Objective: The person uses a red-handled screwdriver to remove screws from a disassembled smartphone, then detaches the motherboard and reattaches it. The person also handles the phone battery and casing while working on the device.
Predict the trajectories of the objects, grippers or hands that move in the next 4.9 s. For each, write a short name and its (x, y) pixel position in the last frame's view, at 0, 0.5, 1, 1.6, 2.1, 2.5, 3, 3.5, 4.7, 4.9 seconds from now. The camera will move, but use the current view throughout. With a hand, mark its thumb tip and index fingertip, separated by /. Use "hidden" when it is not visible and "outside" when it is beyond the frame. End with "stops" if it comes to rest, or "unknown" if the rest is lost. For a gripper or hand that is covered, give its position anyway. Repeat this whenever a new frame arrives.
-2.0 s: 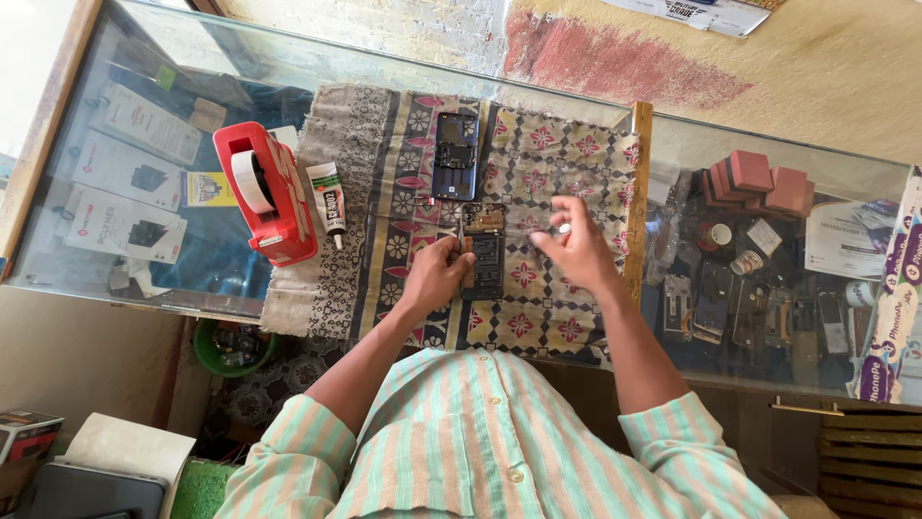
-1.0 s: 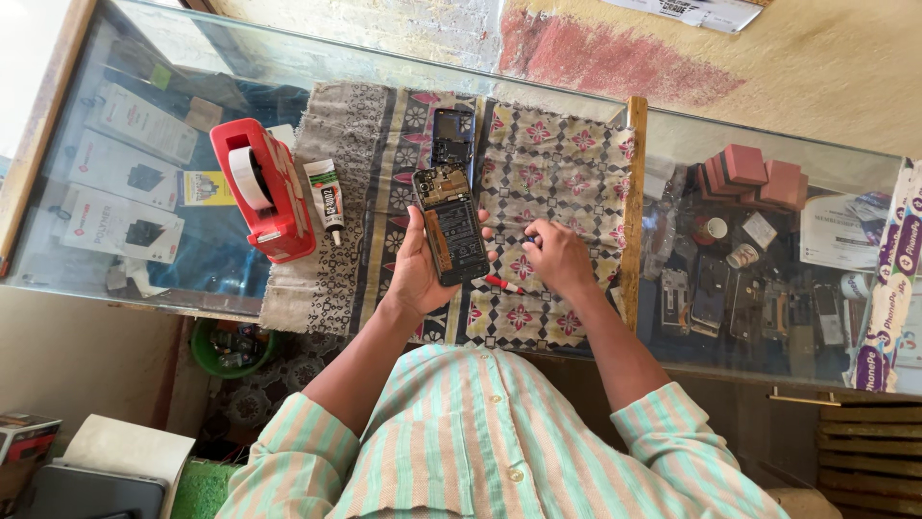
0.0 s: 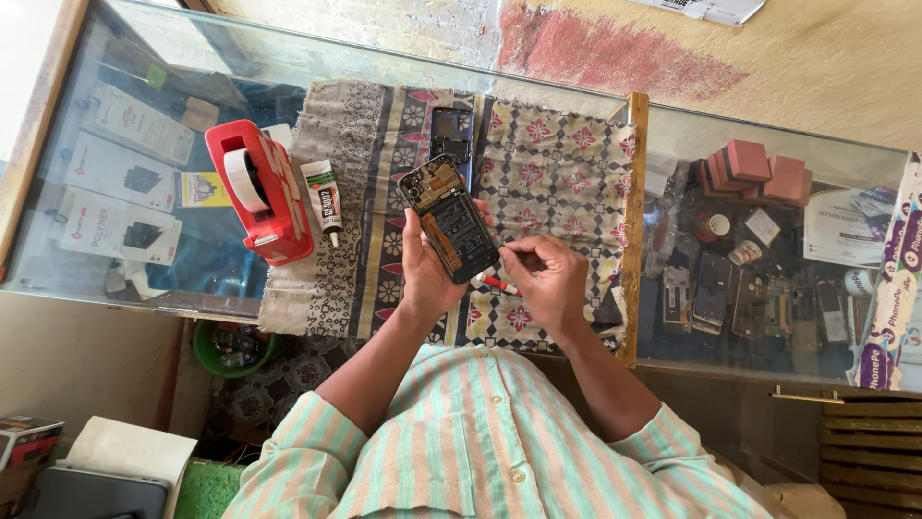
opened smartphone with exposed battery and motherboard: (449, 221) (453, 220) (455, 219) (461, 223) (459, 222) (455, 215) (456, 214) (431, 213) (458, 230) (454, 219)
left hand: (405, 211)/(463, 193) (411, 215)/(465, 196) (413, 204)/(469, 190) (418, 204)/(478, 202) (415, 204)/(472, 199) (412, 206)/(473, 198) (420, 211)/(469, 194) (424, 226)/(421, 178) (415, 214)/(468, 192) (421, 219)/(474, 208)
right hand: (505, 251)/(508, 246) (503, 254)/(505, 251) (505, 252)/(504, 254) (506, 254)/(508, 267) (512, 253)/(516, 255) (477, 277)/(481, 268) (475, 280)/(480, 272) (478, 269)/(484, 261) (523, 256)/(532, 247) (479, 271)/(482, 246)

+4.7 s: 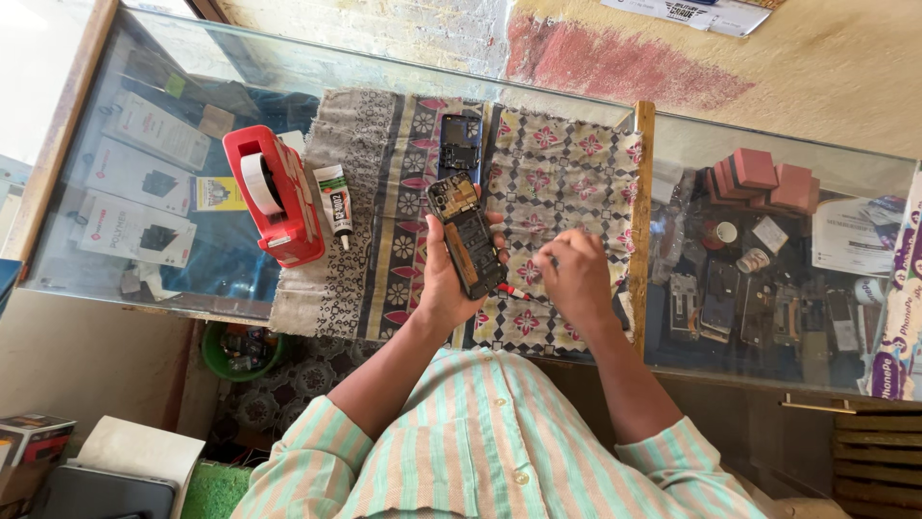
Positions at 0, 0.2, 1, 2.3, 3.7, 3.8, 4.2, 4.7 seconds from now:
opened smartphone with exposed battery and motherboard: (467, 236) (463, 226) (458, 222) (475, 225) (485, 244) (484, 251) (489, 272) (487, 305)
orange battery pull-tab strip: (461, 255) (463, 252) (463, 250) hidden (483, 264) (485, 268) (498, 296) (493, 334)
left hand: (424, 220)/(477, 199) (430, 225)/(482, 214) (429, 227)/(477, 206) (452, 233)/(499, 224) (468, 232)/(501, 241) (468, 236)/(497, 238) (483, 276)/(499, 230) (490, 310)/(508, 268)
right hand: (531, 264)/(539, 254) (487, 277)/(490, 252) (474, 272)/(484, 245) (483, 259)/(490, 261) (488, 269)/(491, 271) (489, 269)/(494, 271) (492, 272)/(498, 282) (495, 300)/(503, 316)

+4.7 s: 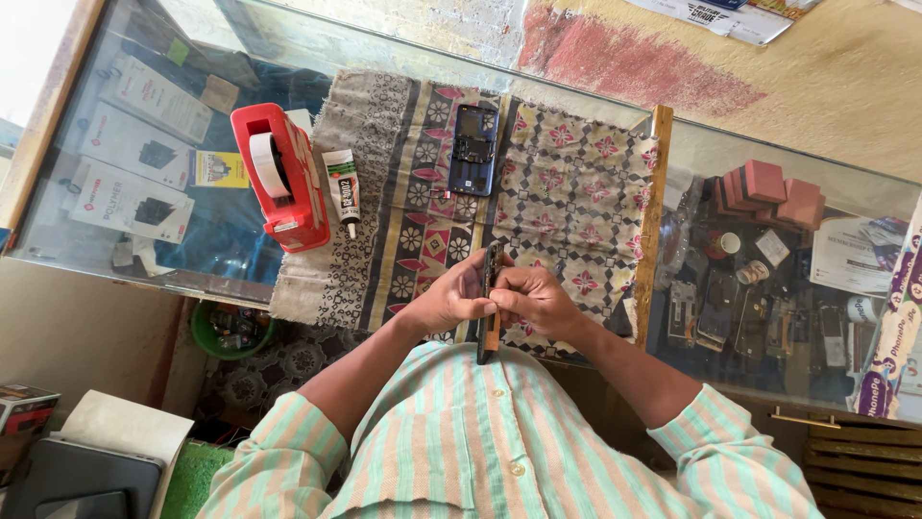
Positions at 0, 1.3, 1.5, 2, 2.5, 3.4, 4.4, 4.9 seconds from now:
opened smartphone with exposed battery and motherboard: (488, 300) (478, 282) (480, 294) (486, 306) (487, 307) (467, 279) (496, 235) (502, 235)
orange battery pull-tab strip: (493, 329) (490, 294) (490, 304) (487, 317) (488, 317) (550, 268) (509, 305) (484, 326)
left hand: (493, 305)/(512, 263) (482, 284)/(493, 239) (486, 302)/(495, 246) (484, 328)/(504, 265) (487, 331)/(506, 268) (459, 293)/(491, 263) (512, 247)/(480, 196) (511, 257)/(482, 192)
right hand: (497, 295)/(503, 311) (477, 329)/(492, 335) (482, 335)/(494, 345) (487, 343)/(489, 351) (490, 345)/(495, 355) (554, 294)/(566, 277) (533, 276)/(530, 262) (527, 282)/(521, 263)

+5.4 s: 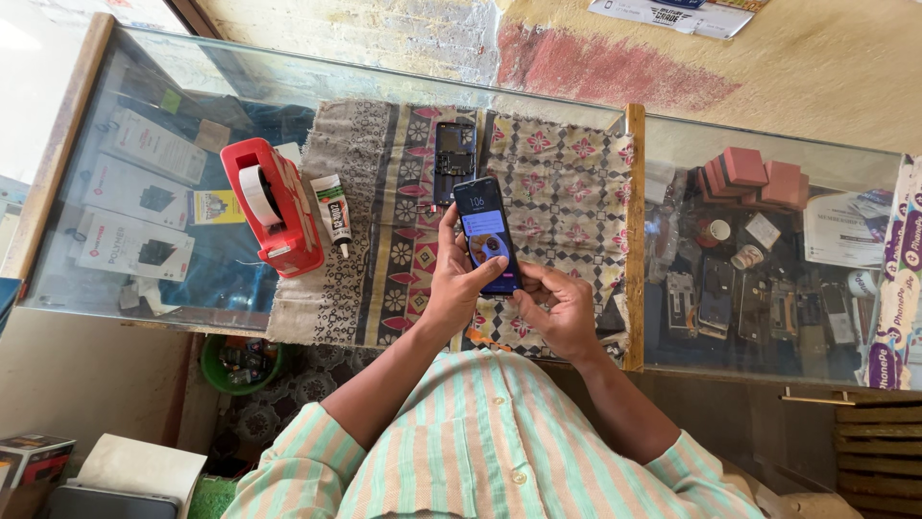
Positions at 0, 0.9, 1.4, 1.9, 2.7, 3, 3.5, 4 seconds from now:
opened smartphone with exposed battery and motherboard: (487, 236) (467, 253) (448, 256) (447, 252) (448, 241) (445, 238) (456, 253) (475, 270)
red-handled screwdriver: hidden hidden (506, 291) (531, 251) (541, 254) stops
left hand: (503, 259)/(459, 202) (434, 230)/(479, 215) (402, 227)/(464, 209) (409, 222)/(467, 211) (416, 204)/(471, 204) (415, 204)/(469, 199) (421, 214)/(481, 216) (440, 232)/(500, 232)
right hand: (514, 294)/(514, 262) (490, 317)/(489, 285) (502, 298)/(507, 283) (524, 252)/(531, 246) (524, 363)/(526, 355) (515, 265)/(522, 243) (526, 280)/(531, 261) (576, 407)/(564, 389)

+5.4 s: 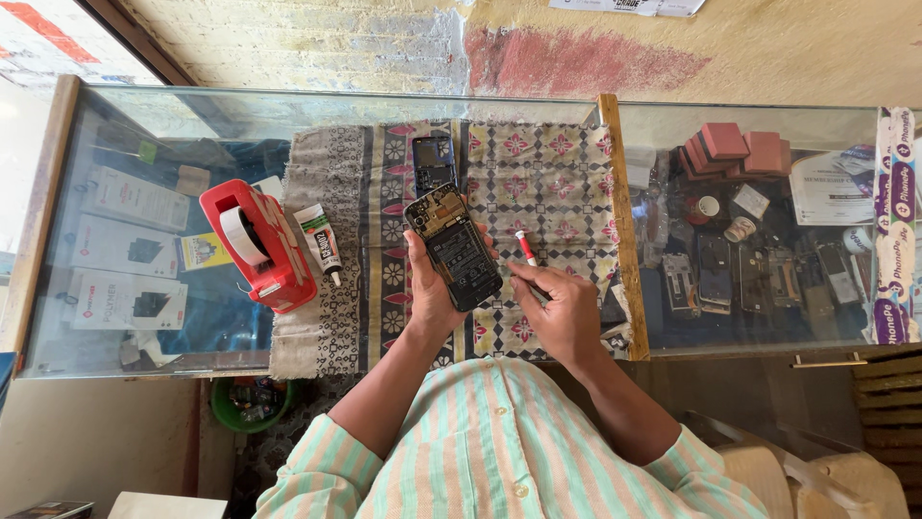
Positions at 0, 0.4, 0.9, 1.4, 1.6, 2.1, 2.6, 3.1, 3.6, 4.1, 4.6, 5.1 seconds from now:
opened smartphone with exposed battery and motherboard: (452, 248) (454, 248) (459, 246) (458, 247) (455, 245) (443, 239) (437, 239) (426, 242) (421, 239) (431, 244) (421, 265) (422, 285)
metal tweezers: (534, 290) (530, 292) (518, 277) (533, 291) (505, 268) (492, 292) (480, 298) (478, 289) (479, 280) (471, 294) (473, 297) (490, 319)
left hand: (404, 237)/(460, 205) (408, 239)/(468, 216) (412, 227)/(477, 223) (407, 225)/(478, 227) (406, 224)/(469, 217) (404, 230)/(440, 185) (417, 245)/(435, 196) (422, 263)/(416, 204) (409, 264)/(422, 211) (410, 292)/(441, 224) (437, 310)/(427, 226) (447, 333)/(410, 238)
right hand: (514, 281)/(511, 261) (511, 279)/(512, 269) (509, 271)/(509, 276) (508, 267)/(510, 276) (507, 265)/(510, 272) (474, 293)/(476, 289) (474, 297)/(481, 293) (473, 289)/(474, 281) (477, 292)/(471, 284) (480, 294)/(478, 311) (481, 287)/(480, 303) (474, 287)/(474, 302)

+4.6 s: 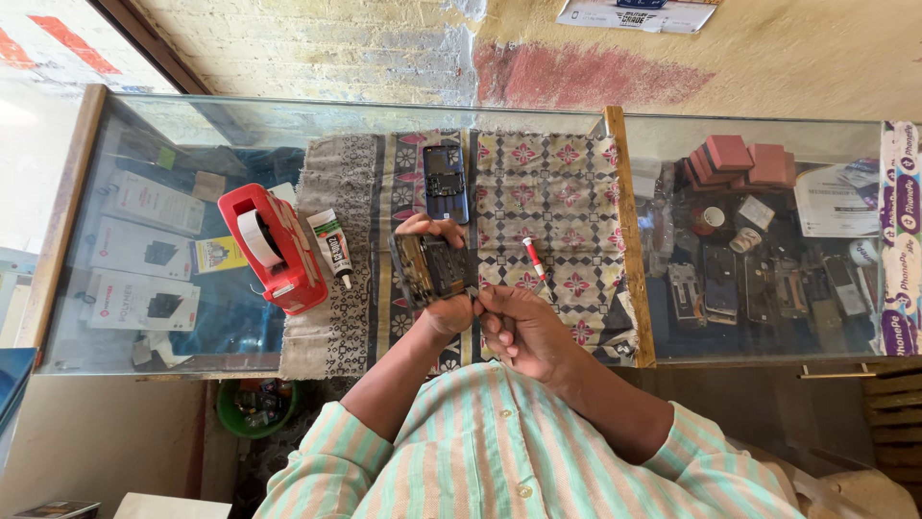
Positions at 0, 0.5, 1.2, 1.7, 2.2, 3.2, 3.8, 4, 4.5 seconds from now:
opened smartphone with exposed battery and motherboard: (431, 270) (432, 289) (449, 283) (456, 277) (447, 246) (467, 254) (467, 259) (468, 257) (448, 253)
metal tweezers: (481, 303) (497, 325) (506, 321) (508, 325) (537, 330) (510, 280) (510, 288) (508, 296) hidden
left hand: (446, 314)/(437, 232) (456, 337)/(421, 243) (460, 326)/(439, 238) (466, 315)/(450, 239) (406, 237)/(455, 206) (432, 262)/(477, 216) (442, 276)/(479, 217) (445, 280)/(483, 218) (463, 289)/(439, 220)
right hand: (489, 293)/(487, 308) (482, 293)/(482, 308) (493, 288)/(489, 302) (497, 291)/(494, 307) (521, 304)/(506, 320) (484, 279)/(480, 264) (486, 288)/(486, 277) (484, 291)/(489, 282) (484, 287)/(487, 274)

